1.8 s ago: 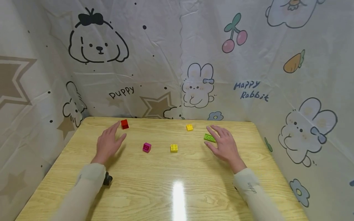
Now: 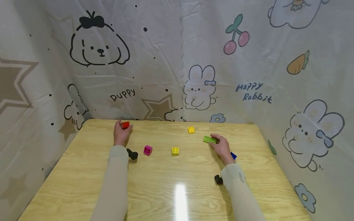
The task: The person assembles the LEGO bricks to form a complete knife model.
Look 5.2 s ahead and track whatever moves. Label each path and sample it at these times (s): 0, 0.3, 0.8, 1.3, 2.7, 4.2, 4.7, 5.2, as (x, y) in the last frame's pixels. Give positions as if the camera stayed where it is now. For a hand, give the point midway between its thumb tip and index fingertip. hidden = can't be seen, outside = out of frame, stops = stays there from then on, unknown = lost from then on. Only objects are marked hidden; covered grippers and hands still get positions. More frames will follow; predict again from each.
red square LEGO brick: (126, 125) (126, 125) (126, 126) (125, 125) (145, 136) (172, 168) (174, 173) (174, 175)
left hand: (127, 122) (127, 124) (128, 125) (128, 124) (146, 134) (172, 166) (174, 171) (174, 173)

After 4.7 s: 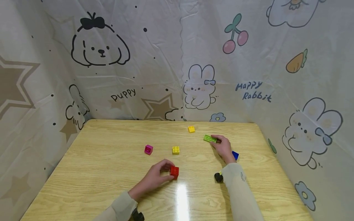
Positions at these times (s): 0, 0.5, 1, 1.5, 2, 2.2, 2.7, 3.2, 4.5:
lime green rectangular LEGO plate: (210, 139) (210, 139) (210, 139) (210, 139) (210, 139) (210, 139) (206, 140) (200, 142) (180, 157)
left hand: (175, 170) (174, 172) (175, 172) (175, 172) (175, 172) (175, 172) (175, 172) (175, 172) (169, 156)
right hand: (210, 138) (210, 138) (210, 138) (210, 138) (210, 137) (209, 137) (206, 139) (201, 141) (181, 154)

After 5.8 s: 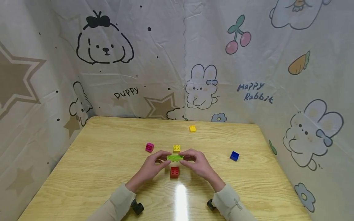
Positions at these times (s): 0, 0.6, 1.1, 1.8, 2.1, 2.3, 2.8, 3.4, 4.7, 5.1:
lime green rectangular LEGO plate: (175, 158) (175, 157) (175, 158) (175, 158) (175, 162) (175, 164) (175, 166) stops
left hand: (171, 156) (170, 156) (169, 156) (171, 158) (171, 161) (171, 163) (171, 165) (172, 167) stops
right hand: (179, 156) (179, 156) (179, 153) (178, 157) (177, 161) (177, 163) (177, 165) (177, 167) stops

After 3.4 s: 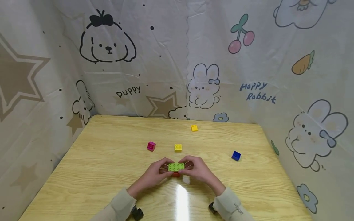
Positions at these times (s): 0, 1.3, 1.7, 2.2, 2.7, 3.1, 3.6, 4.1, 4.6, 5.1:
left hand: (174, 166) (174, 168) (174, 167) (175, 168) (176, 165) (177, 163) (177, 162) (176, 162) (176, 159) (159, 139)

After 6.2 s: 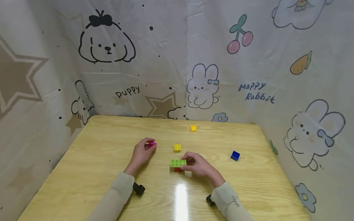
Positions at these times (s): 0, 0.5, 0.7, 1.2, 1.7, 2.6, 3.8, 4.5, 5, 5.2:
magenta square LEGO brick: (152, 144) (159, 150) (162, 151) (165, 153) (172, 158) (177, 160) stops
left hand: (156, 142) (160, 146) (162, 148) (166, 152) (171, 157) (177, 161) stops

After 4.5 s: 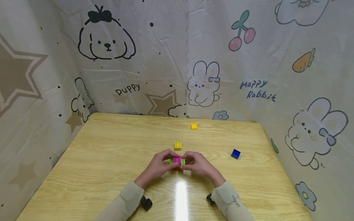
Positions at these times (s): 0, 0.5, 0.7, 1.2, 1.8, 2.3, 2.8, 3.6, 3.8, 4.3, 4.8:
left hand: (179, 159) (179, 159) (179, 159) (179, 160) (178, 159) (178, 160) (177, 160) (178, 160) (178, 160) (172, 157) (174, 143)

